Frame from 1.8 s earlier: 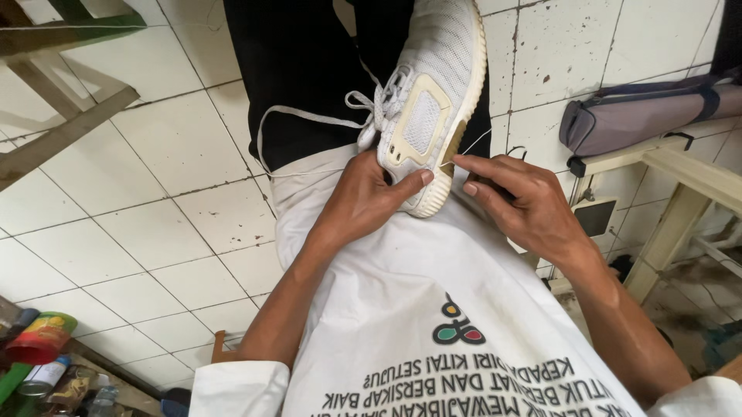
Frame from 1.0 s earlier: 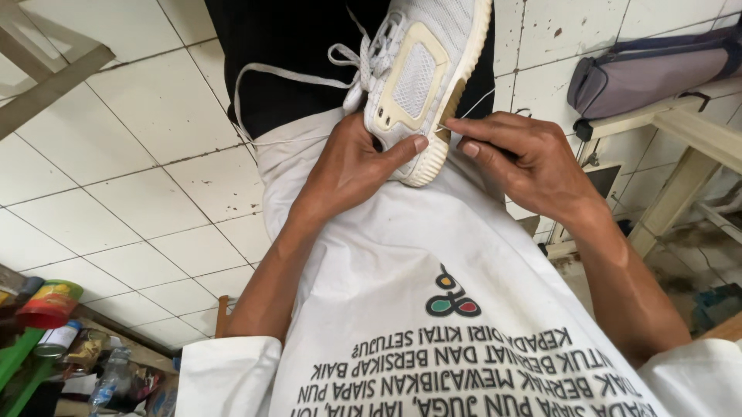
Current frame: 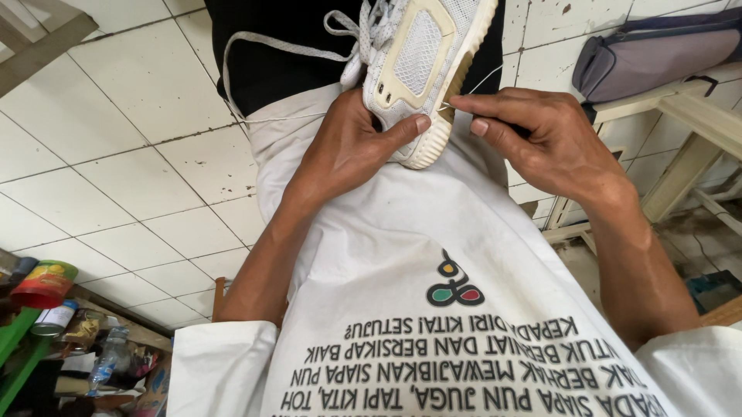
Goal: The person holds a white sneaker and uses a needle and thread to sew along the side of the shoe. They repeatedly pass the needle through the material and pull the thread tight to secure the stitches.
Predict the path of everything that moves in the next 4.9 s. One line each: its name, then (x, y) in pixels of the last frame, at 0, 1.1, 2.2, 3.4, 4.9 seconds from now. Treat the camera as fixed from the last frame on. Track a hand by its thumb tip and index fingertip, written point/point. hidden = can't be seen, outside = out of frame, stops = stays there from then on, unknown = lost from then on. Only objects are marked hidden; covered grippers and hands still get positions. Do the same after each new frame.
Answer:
white sneaker with cream side panel: (425, 52) (442, 48) (416, 31) (424, 79) outside
sewing awl with dark handle: (496, 122) (470, 121) (460, 123) hidden hidden
white sewing thread: (478, 86) (478, 86) hidden outside (269, 56)
left hand: (428, 119)/(436, 93) (430, 142)/(422, 136) (405, 154)/(396, 124) (377, 133)/(399, 111) (398, 89)/(390, 93)
right hand: (476, 124)/(454, 98) (478, 120)/(463, 116) (446, 124)/(443, 115) (458, 97)/(462, 101) (459, 65)/(479, 60)

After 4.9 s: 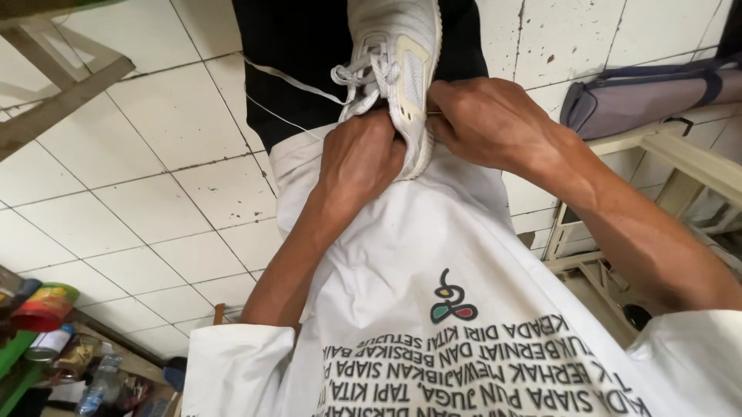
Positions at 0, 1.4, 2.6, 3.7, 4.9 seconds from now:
white sneaker with cream side panel: (400, 67) (367, 88) (358, 60) (379, 44) (403, 78)
sewing awl with dark handle: hidden (427, 108) (450, 66) (448, 63) (482, 103)
white sewing thread: (290, 122) (408, 97) (406, 67) (419, 67) (453, 113)
left hand: (391, 140)/(384, 145) (363, 130)/(355, 137) (392, 91)/(348, 120) (411, 87)/(376, 106) (425, 148)/(383, 143)
right hand: (436, 120)/(452, 116) (408, 115)/(429, 111) (439, 62)/(440, 68) (433, 61)/(436, 71) (488, 102)/(476, 119)

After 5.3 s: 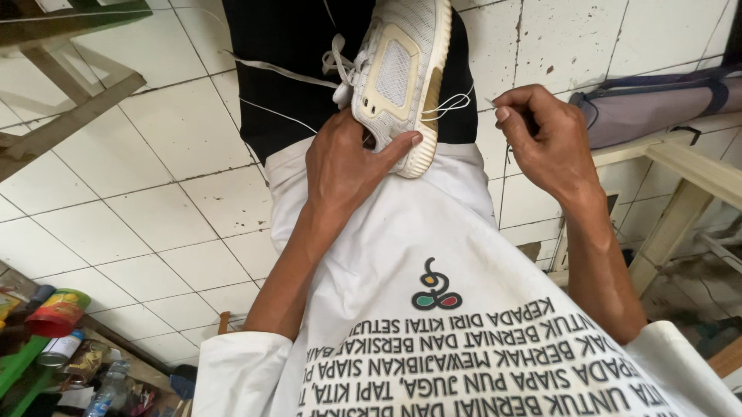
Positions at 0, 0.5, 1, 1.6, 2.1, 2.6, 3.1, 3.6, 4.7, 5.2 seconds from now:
white sneaker with cream side panel: (400, 70) (414, 59) (361, 47) (405, 92) (419, 112) (426, 121) (419, 104) (394, 101) (364, 120) (360, 124)
sewing awl with dark handle: (506, 111) hidden hidden (562, 82) (684, 72) (505, 106) (495, 83) (479, 151) (417, 94) (407, 104)
white sewing thread: (446, 107) (448, 111) (399, 115) (474, 117) (612, 88) (451, 178) (451, 178) (428, 151) (319, 171) (312, 175)
left hand: (424, 135)/(376, 122) (429, 132)/(404, 131) (378, 146)/(354, 159) (402, 160)/(370, 178) (400, 185)/(374, 202) (428, 202)/(388, 218) (405, 180)/(385, 190) (385, 140)/(389, 134) (314, 171)/(295, 187) (289, 179)/(272, 202)
right hand: (505, 111)/(498, 107) (470, 98)/(467, 115) (415, 117)/(423, 106) (533, 71)/(533, 69) (647, 82)/(666, 61) (468, 114)/(472, 86) (463, 76)/(468, 44) (457, 149)/(449, 154) (376, 96)/(388, 95) (373, 105)/(380, 101)

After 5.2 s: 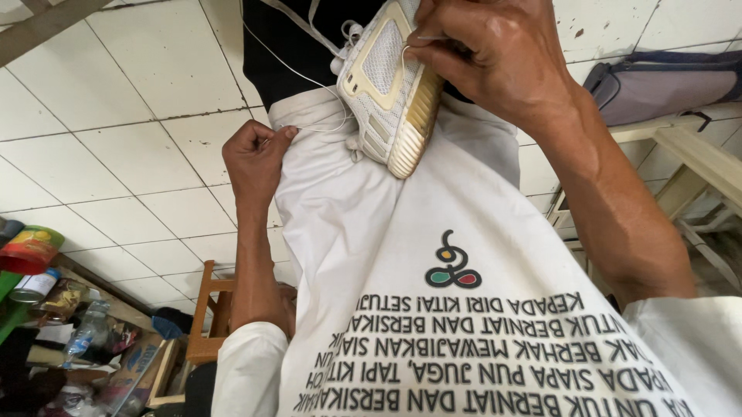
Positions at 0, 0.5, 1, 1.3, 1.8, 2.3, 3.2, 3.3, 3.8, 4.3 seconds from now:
white sneaker with cream side panel: (391, 67) (412, 55) (451, 45) (441, 47) (451, 51) (451, 53) (450, 54) (459, 55) (472, 63) (471, 60)
sewing awl with dark handle: (452, 46) (492, 23) (541, 39) (592, 117) (575, 102) (519, 122) (521, 120) (527, 120) (520, 125) (496, 124)
white sewing thread: (325, 125) (435, 43) (482, 45) (500, 97) (506, 89) (478, 92) stops
left hand: (292, 127)/(272, 153) (265, 116)/(226, 103) (446, 115)/(455, 89) (443, 113)/(431, 73) (455, 109)/(461, 78) (455, 110)/(459, 83) (454, 110)/(460, 88) (459, 112)/(467, 91) (467, 123)/(448, 134) (463, 127)/(446, 129)
right hand: (409, 44)/(419, 39) (443, 30)/(445, 27) (483, 24)/(497, 27) (543, 101)/(559, 99) (557, 102)/(561, 68) (493, 123)/(483, 88) (495, 117)/(484, 85) (499, 121)/(493, 88) (510, 119)/(506, 115) (499, 112)/(488, 111)

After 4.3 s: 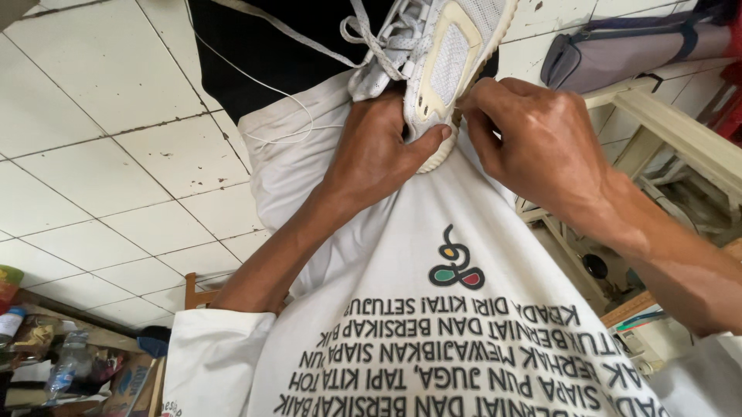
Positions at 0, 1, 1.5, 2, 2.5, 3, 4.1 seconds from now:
white sneaker with cream side panel: (446, 58) (420, 18) (417, 12) outside outside outside (428, 5)
sewing awl with dark handle: (478, 122) (464, 78) (470, 72) (473, 84) (457, 71) (455, 71) (464, 73)
white sewing thread: (296, 102) (347, 77) (357, 105) (245, 75) (263, 80) stops
left hand: (444, 128)/(427, 131) (368, 119)/(383, 53) (334, 128)/(328, 141) (386, 85)/(398, 84) (398, 81)/(401, 91) (394, 82)/(394, 97) (405, 85)/(397, 93)
right hand: (480, 109)/(468, 109) (447, 82)/(450, 69) (450, 79)/(449, 67) (457, 89)/(457, 70) (454, 77)/(458, 67) (447, 77)/(454, 66) (448, 82)/(455, 61)

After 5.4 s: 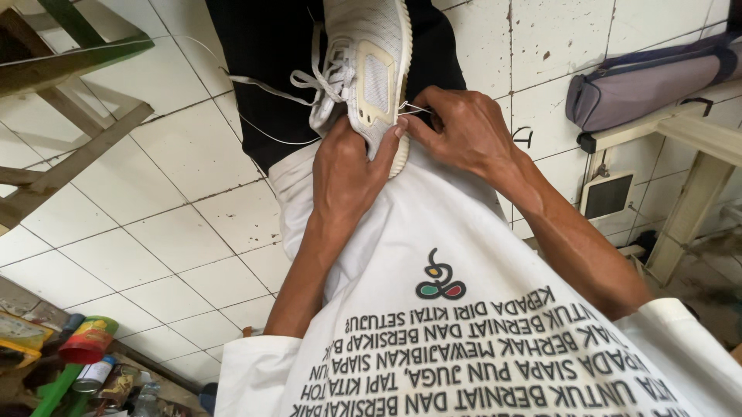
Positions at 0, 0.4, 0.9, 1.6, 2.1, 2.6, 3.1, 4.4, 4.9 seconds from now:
white sneaker with cream side panel: (371, 70) (370, 72) (380, 69) (376, 76) (383, 67) (390, 24) (360, 37) (382, 84) (385, 103)
sewing awl with dark handle: (429, 114) (426, 112) (468, 112) (460, 137) (475, 108) (467, 105) (429, 105) (595, 150) (492, 100)
white sewing thread: (413, 109) (406, 111) (430, 107) (428, 113) (428, 109) (436, 98) (407, 106) (446, 103) (443, 123)
left hand: (405, 126)/(374, 129) (406, 126)/(370, 137) (410, 122)/(389, 115) (401, 152)/(359, 150) (410, 143)/(366, 144) (413, 137)/(387, 138) (386, 143)/(367, 139) (404, 143)/(404, 120) (411, 161)/(407, 142)
right hand: (404, 118)/(414, 112) (414, 115)/(411, 108) (452, 111)/(440, 96) (454, 136)/(449, 127) (452, 115)/(452, 105) (446, 98)/(458, 113) (416, 112)/(441, 115) (585, 145)/(589, 150) (480, 95)/(472, 87)

